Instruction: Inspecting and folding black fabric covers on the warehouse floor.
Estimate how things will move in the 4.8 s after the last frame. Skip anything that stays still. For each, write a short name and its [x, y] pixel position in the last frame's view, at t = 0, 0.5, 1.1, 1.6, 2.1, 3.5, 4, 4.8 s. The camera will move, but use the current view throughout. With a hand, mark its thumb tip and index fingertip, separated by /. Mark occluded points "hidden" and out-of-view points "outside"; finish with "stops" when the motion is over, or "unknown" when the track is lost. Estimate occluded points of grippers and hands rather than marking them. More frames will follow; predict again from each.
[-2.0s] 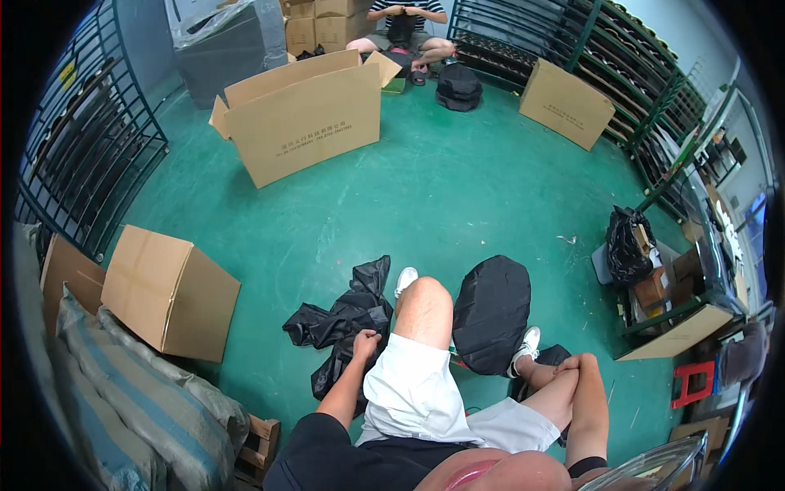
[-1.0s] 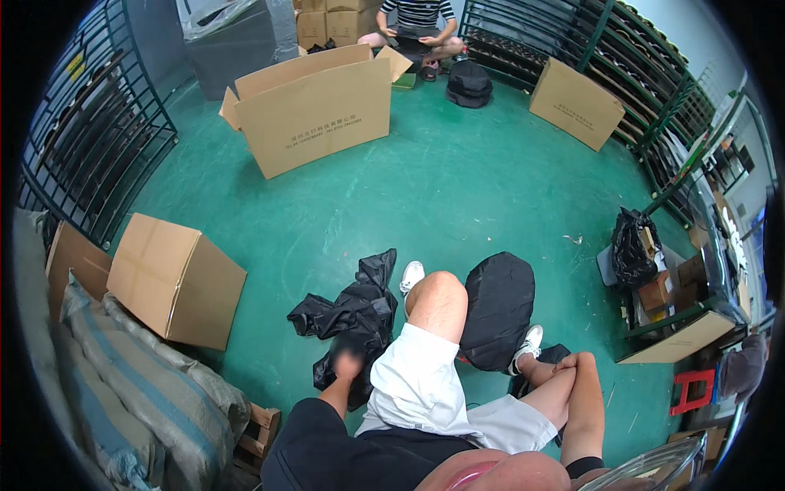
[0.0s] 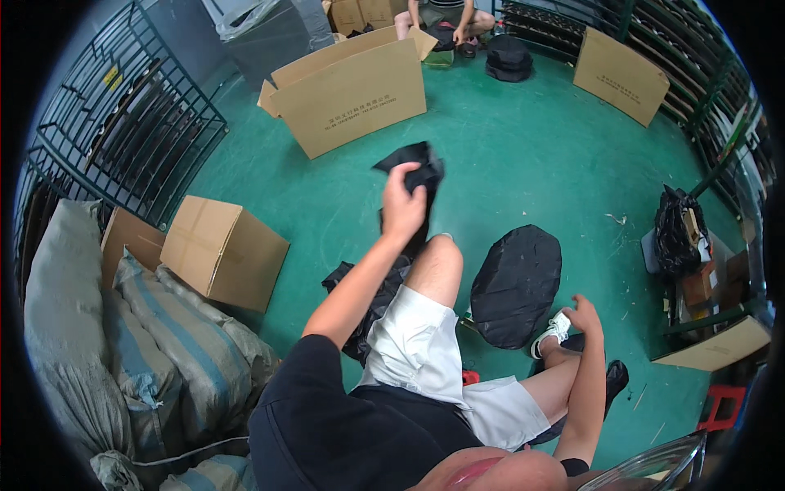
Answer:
black fabric cover: [415, 178] [576, 221] [571, 222] [569, 224] stops
left hand: [420, 187]/[415, 167] [567, 251]/[580, 245] [557, 224]/[552, 207] [564, 219]/[562, 217] [567, 219]/[566, 219] [563, 212]/[563, 212] stops
right hand: [564, 311]/[575, 299] [584, 231]/[576, 228] [586, 223]/[585, 223] [580, 226]/[581, 222] [578, 230]/[578, 222] [581, 228]/[579, 220] [585, 230]/[582, 224] [589, 230]/[583, 225]

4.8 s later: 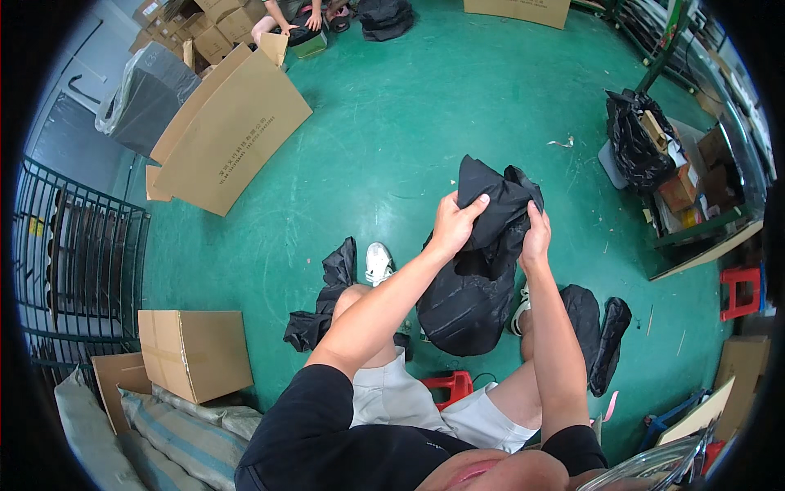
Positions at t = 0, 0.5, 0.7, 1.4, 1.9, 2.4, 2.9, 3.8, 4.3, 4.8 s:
black fabric cover: [498, 209] [486, 216] [486, 217] [492, 215] [496, 213] [495, 227] [499, 233] [497, 219] [507, 256] [491, 259]
left hand: [486, 196]/[488, 195] [436, 165]/[440, 171] [442, 169]/[445, 172] [458, 188]/[447, 182] [469, 188]/[458, 179] [469, 235]/[447, 229] [487, 256]/[503, 195] [486, 223]/[480, 218] [511, 306]/[511, 295] [496, 238]/[504, 245]
right hand: [533, 202]/[524, 193] [554, 198]/[543, 191] [553, 199]/[542, 194] [545, 198]/[536, 191] [549, 197]/[540, 190] [521, 203]/[518, 199] [502, 216]/[505, 217] [521, 217]/[522, 204] [521, 197]/[515, 204] [520, 219]/[508, 196]

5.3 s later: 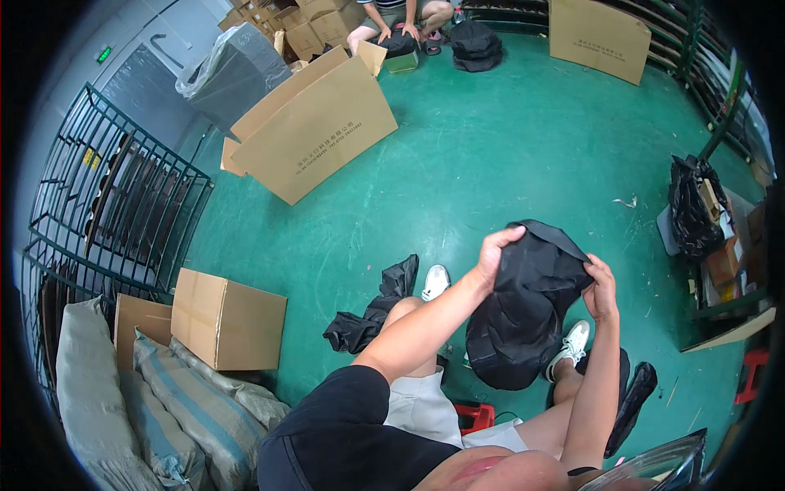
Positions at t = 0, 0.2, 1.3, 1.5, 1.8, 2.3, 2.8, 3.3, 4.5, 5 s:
black fabric cover: [537, 276] [550, 296] [545, 262] [542, 256] [544, 260] [564, 264] [563, 290] [558, 276] [557, 300] [555, 290]
left hand: [519, 227]/[540, 233] [527, 228]/[532, 229] [501, 194]/[523, 205] [502, 190]/[530, 202] [497, 190]/[522, 200] [503, 202]/[513, 215] [558, 255]/[559, 256] [552, 237]/[541, 245] [564, 291]/[570, 271] [537, 261]/[531, 267]
right hand: [587, 265]/[582, 260] [607, 264]/[594, 258] [592, 280]/[579, 262] [584, 265]/[570, 263] [585, 270]/[578, 263] [631, 266]/[620, 253] [597, 257]/[580, 255] [575, 266]/[569, 249] [583, 263]/[578, 271] [594, 267]/[588, 270]

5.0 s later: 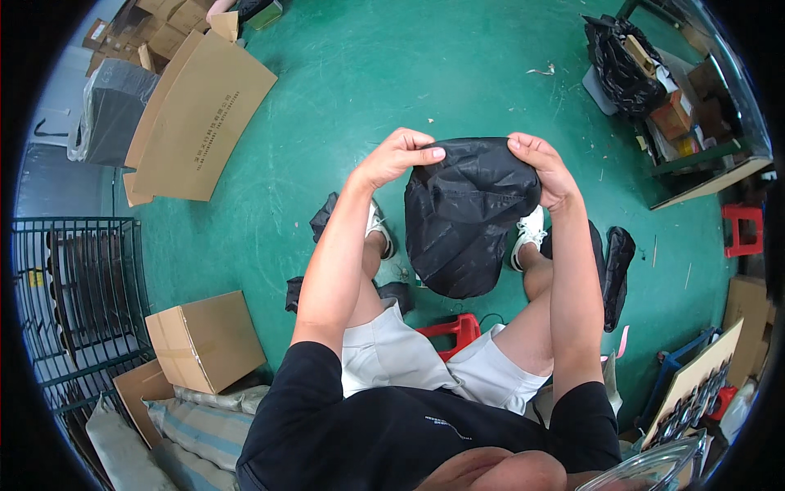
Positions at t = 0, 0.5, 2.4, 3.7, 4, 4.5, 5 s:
black fabric cover: [473, 182] [465, 150] [513, 131] [441, 168] [421, 163] [449, 160] [473, 145]
left hand: [440, 156]/[438, 164] [325, 129]/[405, 105] [321, 59]/[256, 71] [430, 204]/[443, 195] [424, 191]/[441, 188] [418, 142]/[441, 143] [407, 126]/[426, 124]
right hand: [511, 143]/[505, 147] [561, 189]/[521, 143] [569, 126]/[542, 106] [530, 162]/[484, 139] [504, 165]/[465, 151] [529, 141]/[497, 130] [554, 126]/[530, 113]

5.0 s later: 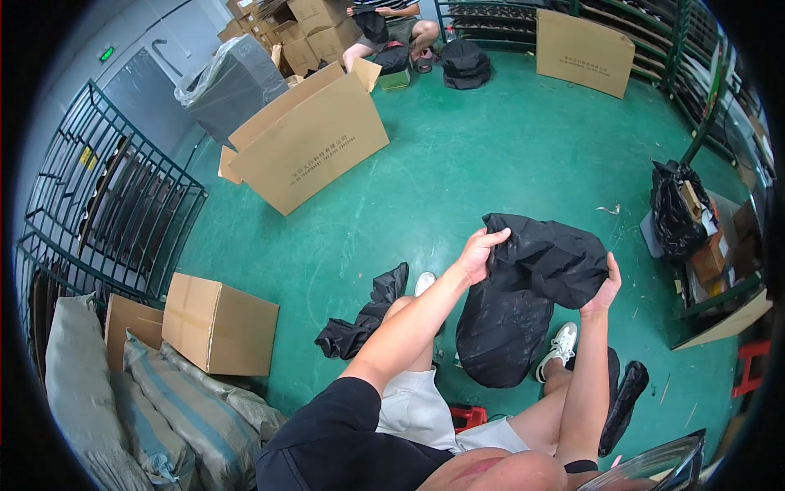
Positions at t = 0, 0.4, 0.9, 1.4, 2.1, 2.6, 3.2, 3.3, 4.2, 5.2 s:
black fabric cover: [546, 255] [544, 261] [550, 266] [559, 228] [504, 315] [508, 314] [509, 317] [509, 315] [502, 324] [507, 309]
left hand: [505, 226]/[518, 229] [509, 250]/[522, 232] [520, 236]/[522, 235] [520, 192]/[521, 194] [460, 311]/[460, 321] [469, 330]/[462, 341] [466, 338]/[458, 345] [466, 339]/[457, 343] [516, 290]/[512, 264] [489, 356]/[485, 327]
right hand: [607, 254]/[592, 240] [600, 257]/[581, 250] [594, 254]/[590, 250] [601, 227]/[590, 221] [534, 345]/[533, 348] [527, 357]/[523, 365] [532, 363]/[529, 367] [531, 363]/[527, 367] [533, 310]/[543, 301] [551, 336]/[557, 327]

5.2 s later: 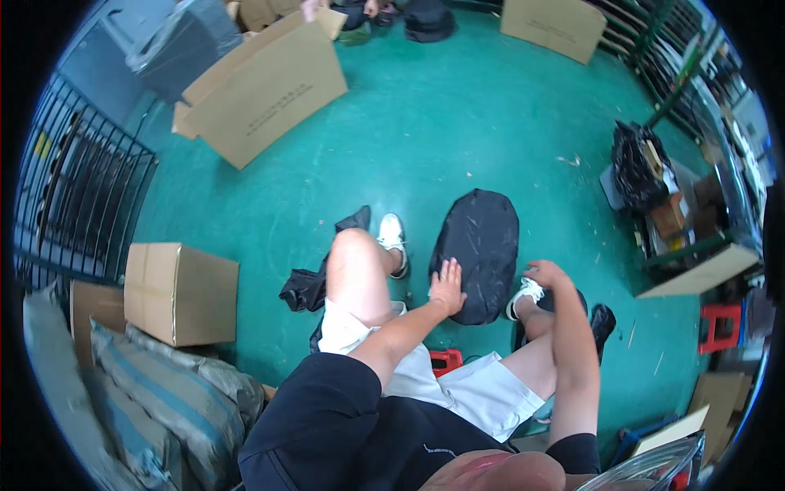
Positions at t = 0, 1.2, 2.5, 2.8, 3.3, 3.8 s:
black fabric cover: hidden [329, 353] [290, 234] [419, 156] [500, 211] [526, 187]
left hand: [458, 295]/[452, 265] [393, 346]/[375, 326] [280, 214]/[289, 205] [398, 117]/[411, 117] [500, 166]/[508, 175] [519, 206]/[515, 175]
right hand: [519, 273]/[523, 264] [574, 198]/[590, 205] [534, 275]/[544, 272] [515, 227]/[534, 202] [513, 216]/[511, 201] [548, 187]/[519, 173]

